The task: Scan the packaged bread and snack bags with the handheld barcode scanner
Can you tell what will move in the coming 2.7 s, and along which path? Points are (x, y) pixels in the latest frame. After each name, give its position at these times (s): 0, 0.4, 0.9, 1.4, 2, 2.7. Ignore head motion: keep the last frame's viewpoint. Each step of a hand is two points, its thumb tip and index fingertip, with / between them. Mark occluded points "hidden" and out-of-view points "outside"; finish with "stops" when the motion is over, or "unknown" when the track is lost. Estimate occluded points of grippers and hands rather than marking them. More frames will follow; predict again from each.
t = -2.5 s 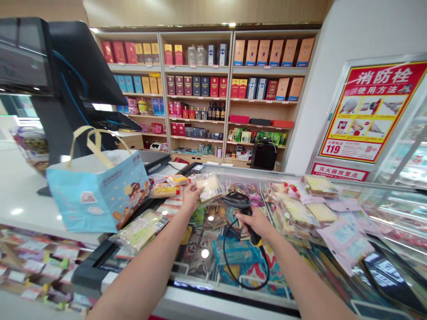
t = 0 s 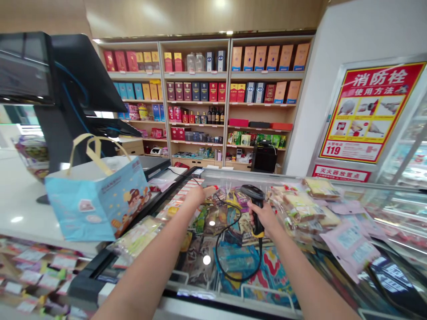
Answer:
black handheld barcode scanner: (255, 198) (252, 199) (246, 206) (239, 213) (244, 204) (355, 202)
small pale cake packet with red trim: (198, 184) (219, 188) (215, 188) (222, 191) (223, 188) (304, 183)
left hand: (207, 192)/(204, 189) (219, 191)/(217, 189) (218, 194)/(213, 191) (217, 198)/(218, 190) (221, 195)/(219, 189) (298, 186)/(290, 180)

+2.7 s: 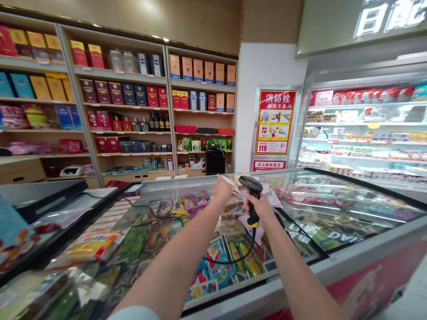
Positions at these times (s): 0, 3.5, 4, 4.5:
black handheld barcode scanner: (253, 190) (181, 215) (179, 217) (177, 219)
small pale cake packet with red trim: (229, 182) (219, 191) stops
left hand: (227, 186)/(223, 181) (152, 207)/(151, 204) stops
right hand: (242, 194)/(247, 195) (173, 227)/(180, 224) unknown

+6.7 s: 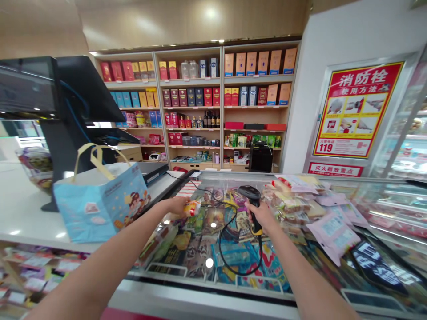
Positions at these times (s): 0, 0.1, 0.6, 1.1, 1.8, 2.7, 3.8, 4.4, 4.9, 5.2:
black handheld barcode scanner: (252, 198) (252, 199) (249, 199) (241, 210) (238, 210) (329, 187) (257, 195) (249, 199) stops
yellow cake packet with orange label: (189, 208) (195, 196) (214, 191) (220, 190) (223, 193) hidden (305, 181) stops
sandwich bread packet with green label: (143, 237) (143, 237) (143, 237) (143, 237) (143, 237) hidden (159, 230) (186, 220) (199, 214) (210, 192)
left hand: (184, 219)/(192, 204) (198, 205)/(201, 196) (217, 194)/(217, 189) stops
right hand: (242, 203)/(247, 205) (242, 203)/(247, 205) (240, 207)/(245, 207) (239, 223)/(239, 216) (238, 225)/(239, 219) (313, 187)/(317, 193) (246, 198)/(251, 202) (239, 204)/(245, 205) stops

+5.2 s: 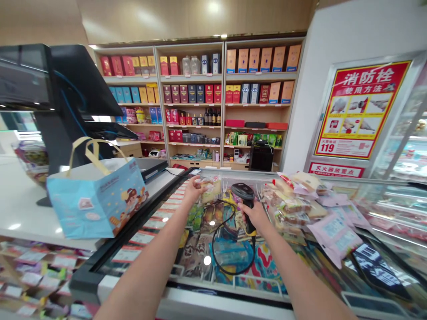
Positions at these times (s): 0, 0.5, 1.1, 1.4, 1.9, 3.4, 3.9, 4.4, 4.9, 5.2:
black handheld barcode scanner: (246, 196) (239, 201) (235, 203) (235, 203) (304, 183) (357, 222) (350, 217) (354, 222) (350, 218) (346, 217)
sandwich bread packet with green label: (209, 189) (208, 186) (209, 186) (209, 185) (259, 168) hidden hidden (368, 224) stops
pink snack bag: (335, 236) (335, 236) (335, 236) (335, 236) (335, 236) (335, 236) (335, 236) (329, 226) (324, 217) (327, 211)
left hand: (207, 190)/(203, 181) (209, 189)/(205, 187) (211, 188)/(207, 186) (210, 189)/(206, 186) (256, 172)/(254, 169) (317, 245)/(303, 211) (311, 229)/(297, 212) unknown
right hand: (237, 204)/(241, 205) (232, 211)/(236, 210) (229, 215)/(235, 215) (229, 212)/(235, 212) (292, 186)/(294, 189) (345, 219)/(342, 223) (339, 217)/(335, 219) (340, 219)/(341, 222) (342, 220)/(337, 219) (339, 221)/(334, 223)

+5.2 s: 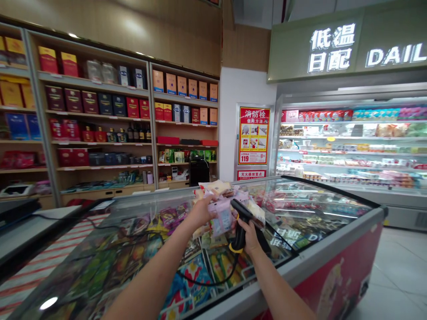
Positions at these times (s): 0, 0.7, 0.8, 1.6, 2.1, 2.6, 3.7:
black handheld barcode scanner: (241, 214) (241, 207) (235, 198) (195, 206) (190, 222) (189, 222) (111, 247)
pink snack bag: (222, 215) (201, 200) (192, 192) (170, 199) (167, 205) (167, 206) (46, 256)
left hand: (215, 218)/(217, 204) (203, 206)/(199, 201) (195, 200)/(191, 196) (170, 206)/(168, 204) (169, 212)/(168, 211) (170, 213)/(169, 211) (39, 258)/(45, 258)
right hand: (237, 219)/(236, 222) (234, 210)/(234, 211) (228, 205)/(228, 207) (187, 211)/(192, 215) (182, 231)/(188, 234) (181, 232)/(188, 238) (94, 258)/(103, 264)

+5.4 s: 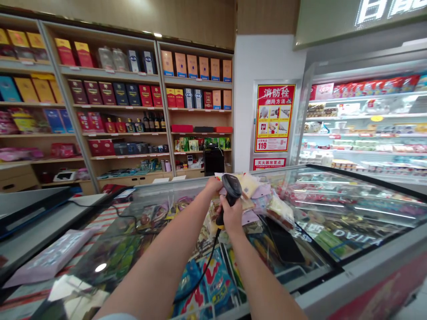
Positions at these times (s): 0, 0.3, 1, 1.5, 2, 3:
black handheld barcode scanner: (231, 190) (232, 192) (233, 194) (220, 198) (210, 203) (197, 219)
pink snack bag: (221, 179) (218, 186) (198, 196) (181, 218) (186, 218) (177, 202)
left hand: (224, 185)/(221, 182) (212, 184)/(209, 188) (190, 203)/(182, 203) (171, 214)/(169, 211) (180, 212)/(177, 214) (165, 203)/(165, 204)
right hand: (220, 195)/(225, 199) (221, 195)/(226, 200) (220, 198)/(223, 207) (209, 205)/(213, 213) (201, 210)/(207, 214) (189, 231)/(196, 235)

